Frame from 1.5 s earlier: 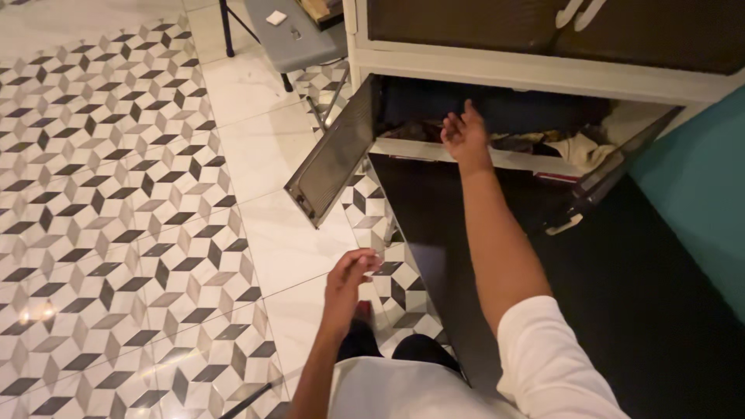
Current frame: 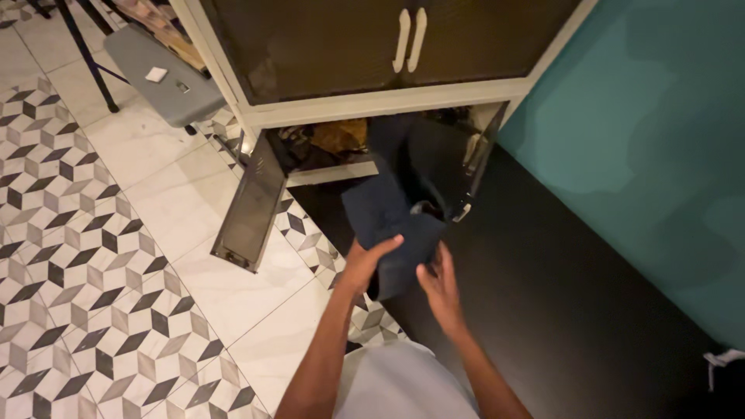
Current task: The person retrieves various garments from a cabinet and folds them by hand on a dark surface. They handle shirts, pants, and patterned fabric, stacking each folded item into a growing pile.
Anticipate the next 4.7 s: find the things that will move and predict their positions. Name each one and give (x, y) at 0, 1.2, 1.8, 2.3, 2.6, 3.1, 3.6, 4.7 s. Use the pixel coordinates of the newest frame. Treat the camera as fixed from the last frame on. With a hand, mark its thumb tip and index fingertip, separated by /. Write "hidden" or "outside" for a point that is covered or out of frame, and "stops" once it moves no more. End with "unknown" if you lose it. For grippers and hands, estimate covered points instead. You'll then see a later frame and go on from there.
dark navy pants: (398, 204) (542, 361) outside outside outside outside outside outside
left hand: (397, 239)/(390, 222) (524, 357)/(543, 333) outside outside outside outside outside outside
right hand: (421, 270)/(437, 240) outside outside outside outside outside outside outside

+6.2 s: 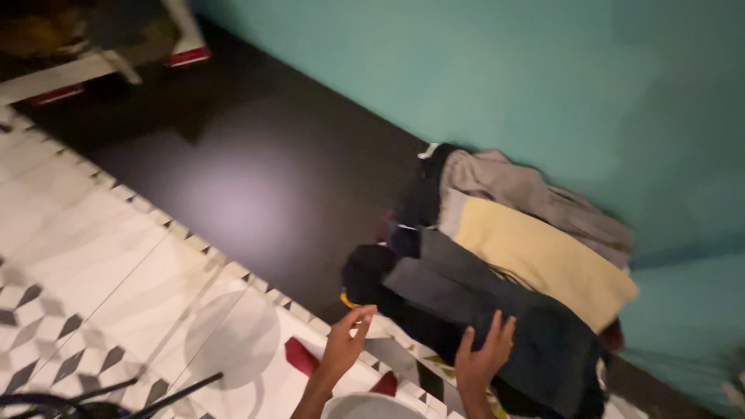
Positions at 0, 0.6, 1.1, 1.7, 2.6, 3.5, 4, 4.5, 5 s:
black and mustard patterned fabric: hidden (28, 29) (28, 29) (28, 29) (28, 29) outside outside outside (77, 76)
left hand: (370, 316)/(374, 306) (108, 319)/(124, 309) outside/(14, 327) outside outside outside outside outside outside
right hand: (471, 329)/(499, 313) (149, 291)/(145, 282) (116, 281)/(111, 281) (79, 207)/(78, 210) outside (15, 97)/(13, 100) outside outside (86, 94)/(91, 96)

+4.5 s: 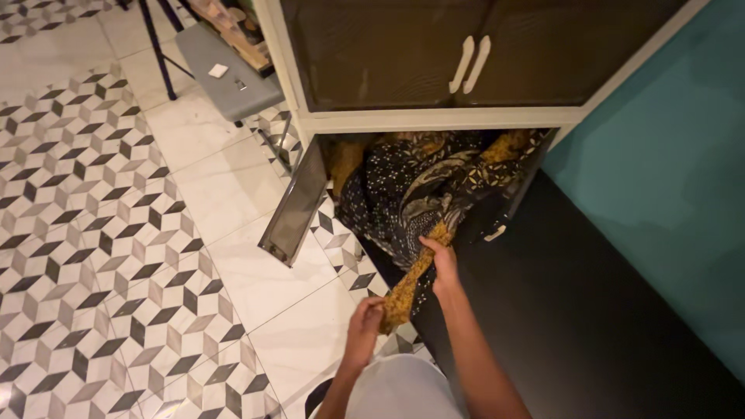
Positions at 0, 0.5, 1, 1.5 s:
black and mustard patterned fabric: (410, 204) (457, 232) (477, 228) (458, 253)
left hand: (378, 310)/(384, 304) (407, 249)/(395, 243) (487, 233)/(461, 233) (461, 265)/(459, 264)
right hand: (424, 240)/(423, 235) (503, 292)/(503, 293) (504, 321)/(521, 301) (523, 233)/(504, 234)

